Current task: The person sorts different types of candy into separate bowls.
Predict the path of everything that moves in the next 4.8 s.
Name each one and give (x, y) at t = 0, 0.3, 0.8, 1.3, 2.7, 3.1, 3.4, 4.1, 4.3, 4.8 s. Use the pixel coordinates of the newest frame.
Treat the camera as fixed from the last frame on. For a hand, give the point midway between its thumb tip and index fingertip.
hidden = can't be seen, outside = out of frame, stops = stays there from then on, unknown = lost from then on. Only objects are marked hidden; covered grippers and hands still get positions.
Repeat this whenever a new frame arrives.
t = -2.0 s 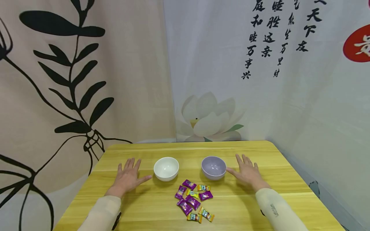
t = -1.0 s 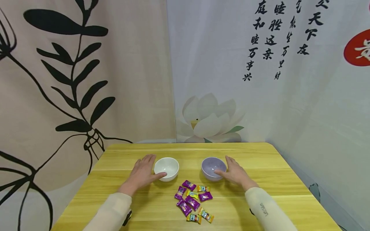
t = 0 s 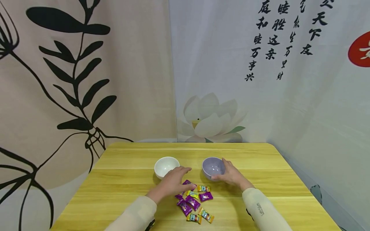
purple wrapped candy: (206, 196) (206, 196) (206, 196) (206, 197) (202, 182) (204, 167) (208, 163) (215, 172) stops
left hand: (190, 177) (195, 184) (200, 192) (201, 196) (198, 184) (200, 169) (203, 166) (204, 166) (202, 167) (194, 177)

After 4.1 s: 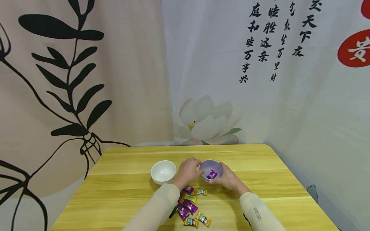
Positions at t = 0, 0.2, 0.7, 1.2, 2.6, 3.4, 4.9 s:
purple wrapped candy: (183, 212) (183, 212) (183, 212) (183, 212) (179, 214) (182, 194) (215, 170)
left hand: (200, 168) (198, 170) (190, 180) (179, 202) (175, 213) (180, 195) (201, 167)

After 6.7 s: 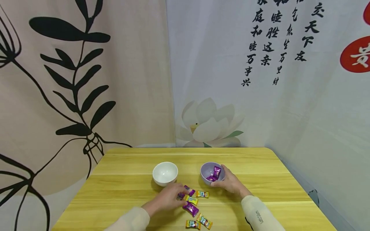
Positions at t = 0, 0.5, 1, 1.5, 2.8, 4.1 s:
purple wrapped candy: (191, 209) (191, 209) (192, 209) (192, 208) (192, 193) (209, 175)
left hand: (185, 198) (187, 204) (189, 206) (188, 209) (190, 194) (203, 169)

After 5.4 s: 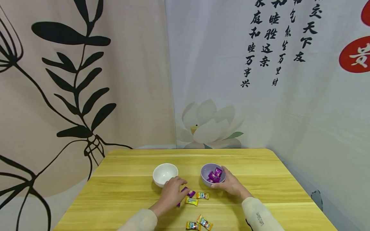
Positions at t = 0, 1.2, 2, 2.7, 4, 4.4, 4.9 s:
purple wrapped candy: (179, 204) (179, 199) (177, 199) (184, 192) (206, 167) (209, 177) (209, 177)
left hand: (185, 187) (175, 201) (171, 201) (181, 193) (203, 168) (199, 167) (194, 172)

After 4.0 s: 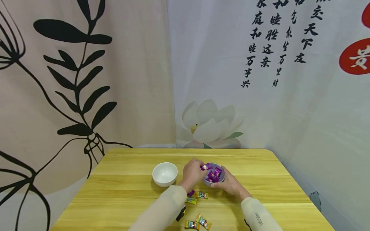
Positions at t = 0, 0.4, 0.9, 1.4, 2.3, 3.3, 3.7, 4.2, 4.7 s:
purple wrapped candy: (206, 167) (208, 177) stops
purple wrapped candy: (191, 193) (191, 193) (191, 193) (191, 193) (189, 192) (190, 193) (190, 191) (192, 186) (198, 171)
left hand: (202, 168) (198, 167) (193, 172) (188, 184) (185, 190) (184, 194) (184, 193) (188, 187) (194, 173)

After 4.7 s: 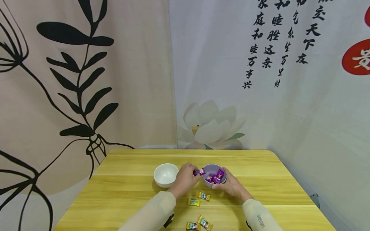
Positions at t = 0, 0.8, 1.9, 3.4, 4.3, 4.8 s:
purple wrapped candy: (199, 172) (215, 180) stops
left hand: (195, 174) (204, 170) (180, 165) (161, 173) stops
right hand: (214, 175) (213, 176) (213, 176) (218, 173) (201, 216) (201, 222)

